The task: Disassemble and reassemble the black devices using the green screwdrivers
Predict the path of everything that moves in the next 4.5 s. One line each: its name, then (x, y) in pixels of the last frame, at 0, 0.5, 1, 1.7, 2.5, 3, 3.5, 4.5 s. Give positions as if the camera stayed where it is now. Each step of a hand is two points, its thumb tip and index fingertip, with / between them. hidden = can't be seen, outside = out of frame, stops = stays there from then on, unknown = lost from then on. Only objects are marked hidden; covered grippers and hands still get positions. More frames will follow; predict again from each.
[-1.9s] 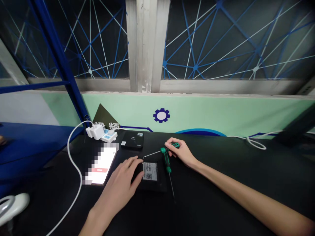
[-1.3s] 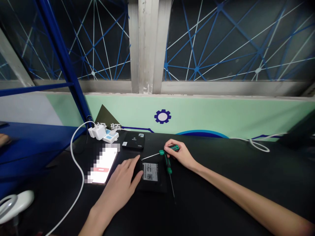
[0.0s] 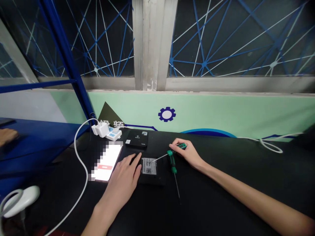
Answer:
green and black screwdriver: (173, 151) (174, 149) (179, 148) (180, 147) (176, 149) (174, 150) (172, 152) (175, 154)
right hand: (169, 145)/(175, 150) (171, 141)/(177, 148) (176, 138)/(184, 149) (178, 137)/(186, 148) (173, 139)/(179, 149) (172, 141)/(177, 149) (170, 144)/(174, 151) (171, 144)/(176, 153)

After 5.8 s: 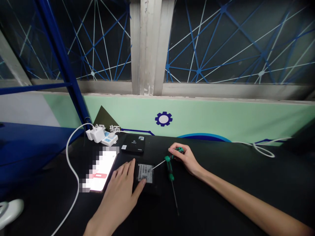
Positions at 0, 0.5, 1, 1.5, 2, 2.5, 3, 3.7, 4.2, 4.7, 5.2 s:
green and black screwdriver: (171, 157) (169, 154) (170, 151) (171, 147) (171, 146) (163, 145) stops
left hand: (143, 178)/(135, 160) (137, 175)/(139, 161) (141, 177)/(138, 163) (138, 174)/(138, 161) stops
right hand: (168, 149)/(172, 154) (170, 148)/(170, 148) (172, 144)/(170, 145) (174, 141)/(172, 142) (171, 142)/(171, 140) (158, 154)/(155, 149) (157, 157)/(155, 158) (156, 157)/(155, 160) (157, 157)/(156, 159) (157, 159)/(159, 162) (157, 159)/(159, 162)

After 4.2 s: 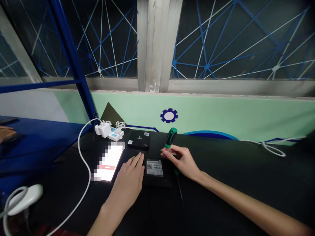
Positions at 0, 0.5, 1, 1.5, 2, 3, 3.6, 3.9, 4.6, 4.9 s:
green and black screwdriver: (169, 140) (169, 142) (169, 142) (169, 142) (170, 142) (178, 140) (176, 141) (176, 142) (175, 142) (173, 141)
left hand: (143, 167)/(145, 155) (143, 167)/(144, 155) (143, 167)/(144, 155) (143, 167)/(145, 155) (143, 166)/(145, 155) (141, 169)/(152, 157) (133, 165)/(141, 160) (137, 164)/(137, 163) (139, 164)/(142, 158) (140, 164)/(144, 156)
right hand: (163, 151)/(162, 154) (163, 154)/(165, 157) (163, 153)/(165, 157) (164, 154)/(164, 155) (165, 154)/(164, 157) (169, 151)/(170, 150) (168, 153)/(170, 154) (169, 155)/(169, 156) (168, 152)/(168, 152) (165, 152)/(165, 152)

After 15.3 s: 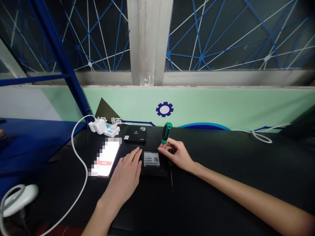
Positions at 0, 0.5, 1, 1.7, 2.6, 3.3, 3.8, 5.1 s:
green and black screwdriver: (166, 135) (166, 136) (163, 136) (163, 135) (171, 133) (170, 133) (171, 132) (181, 141)
right hand: (159, 149)/(163, 151) (159, 149)/(165, 153) (160, 149)/(159, 151) (161, 148)/(159, 151) (164, 144)/(166, 146) (163, 144)/(165, 146) (163, 144)/(165, 145) (178, 132)/(177, 140)

